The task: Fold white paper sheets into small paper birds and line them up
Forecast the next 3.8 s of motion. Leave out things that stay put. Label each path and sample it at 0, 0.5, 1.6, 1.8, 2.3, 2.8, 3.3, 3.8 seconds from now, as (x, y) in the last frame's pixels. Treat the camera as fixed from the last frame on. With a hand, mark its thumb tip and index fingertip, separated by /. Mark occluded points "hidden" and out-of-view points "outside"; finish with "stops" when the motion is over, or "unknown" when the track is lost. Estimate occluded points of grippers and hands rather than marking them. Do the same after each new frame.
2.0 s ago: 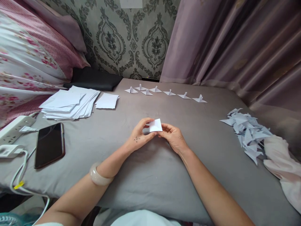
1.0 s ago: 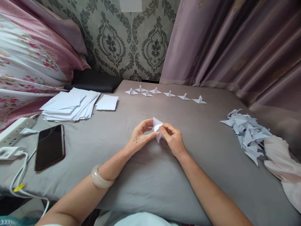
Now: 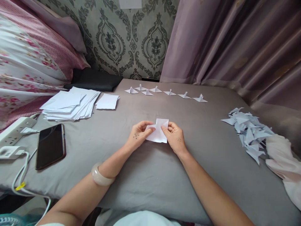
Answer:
white origami paper: (158, 132) (154, 128) (151, 125) stops
left hand: (155, 128)/(153, 125) (148, 125)/(145, 129) (152, 136)/(151, 134) (150, 131)/(149, 134) (150, 129)/(149, 130) (151, 129)/(148, 129) (151, 129)/(148, 128) (147, 130)/(143, 133)
right hand: (161, 126)/(162, 124) (161, 129)/(163, 117) (158, 133)/(156, 134) (159, 132)/(158, 134) (160, 131)/(160, 133) (161, 132)/(163, 132) (160, 132)/(153, 131) (161, 137)/(151, 132)

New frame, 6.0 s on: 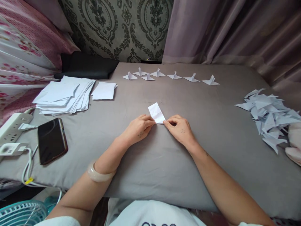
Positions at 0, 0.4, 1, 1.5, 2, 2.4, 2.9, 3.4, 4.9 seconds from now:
left hand: (153, 124)/(158, 125) (156, 128)/(161, 124) (159, 126)/(160, 124) (149, 118)/(153, 111) (158, 124)/(154, 126) (157, 119)/(154, 125) (151, 120)/(152, 121) (147, 119)/(148, 120) (155, 126)/(161, 125)
right hand: (165, 121)/(164, 125) (166, 122)/(166, 126) (166, 120)/(166, 119) (166, 118)/(161, 118) (165, 122)/(164, 123) (165, 121)/(163, 122) (166, 126)/(159, 125) (167, 126)/(159, 125) (179, 128)/(168, 129)

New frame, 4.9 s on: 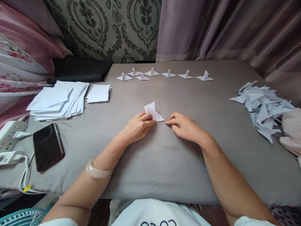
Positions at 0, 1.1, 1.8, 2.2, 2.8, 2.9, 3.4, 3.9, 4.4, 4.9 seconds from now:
left hand: (151, 125)/(157, 123) (146, 123)/(150, 126) (153, 122)/(152, 124) (147, 125)/(151, 123) (145, 121)/(151, 121) (148, 119)/(151, 113) (155, 126)/(157, 125) (155, 127)/(158, 126) (155, 127)/(163, 124) (149, 122)/(152, 122)
right hand: (174, 125)/(164, 127) (166, 120)/(160, 121) (161, 121)/(161, 121) (165, 125)/(158, 126) (166, 127)/(159, 128) (165, 127)/(159, 127) (167, 128)/(158, 129) (176, 125)/(165, 126) (165, 120)/(163, 120) (167, 119)/(161, 121)

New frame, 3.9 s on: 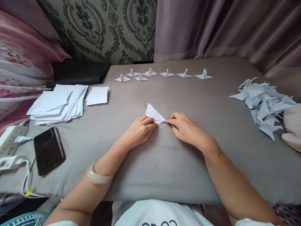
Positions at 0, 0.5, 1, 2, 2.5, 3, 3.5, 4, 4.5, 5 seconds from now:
left hand: (154, 128)/(158, 126) (154, 128)/(162, 124) (149, 123)/(151, 122) (154, 118)/(153, 120) (154, 117)/(153, 120) (156, 116)/(152, 118) (148, 119)/(151, 111) (149, 116)/(150, 112) (153, 122)/(156, 121) (157, 125)/(158, 121)
right hand: (175, 125)/(165, 126) (164, 120)/(163, 120) (166, 119)/(160, 121) (162, 119)/(160, 117) (162, 117)/(161, 119) (164, 118)/(159, 121) (165, 124)/(159, 122) (164, 124)/(156, 121) (167, 125)/(159, 123) (175, 124)/(165, 123)

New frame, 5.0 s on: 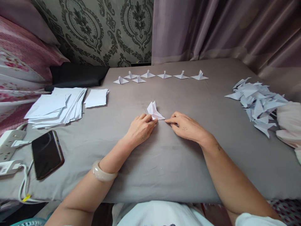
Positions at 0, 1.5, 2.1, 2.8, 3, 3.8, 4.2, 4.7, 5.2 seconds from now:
white origami paper: (154, 112) (149, 110) (151, 116) (153, 120) (152, 123) (151, 124) (152, 124) (154, 117) (155, 122)
left hand: (156, 125)/(157, 122) (142, 109)/(142, 114) (147, 115)/(146, 113) (151, 121)/(150, 119) (151, 122)/(150, 122) (151, 120)/(150, 122) (154, 123)/(152, 117) (152, 122)/(147, 120) (154, 123)/(153, 124)
right hand: (174, 124)/(164, 124) (163, 113)/(164, 110) (159, 117)/(156, 114) (155, 120)/(155, 119) (154, 122)/(154, 120) (154, 121)/(154, 123) (154, 121)/(157, 116) (154, 120)/(157, 115) (155, 120)/(155, 120)

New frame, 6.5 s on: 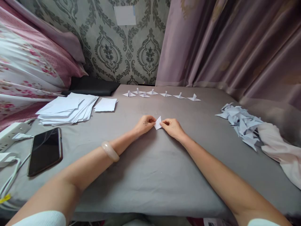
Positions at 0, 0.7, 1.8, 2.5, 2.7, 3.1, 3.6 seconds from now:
white origami paper: (158, 123) (158, 123) (157, 125) (160, 123) (160, 122) (159, 128) (159, 129)
left hand: (155, 123)/(157, 123) (154, 124)/(156, 123) (156, 125)/(154, 124) (159, 123)/(156, 124) (160, 122)/(158, 120) (155, 126)/(157, 128) (156, 131)/(157, 129)
right hand: (161, 123)/(159, 125) (161, 126)/(161, 123) (160, 127)/(159, 130) (161, 125)/(163, 117) (161, 124)/(161, 120) (165, 127)/(159, 129) (164, 132)/(161, 130)

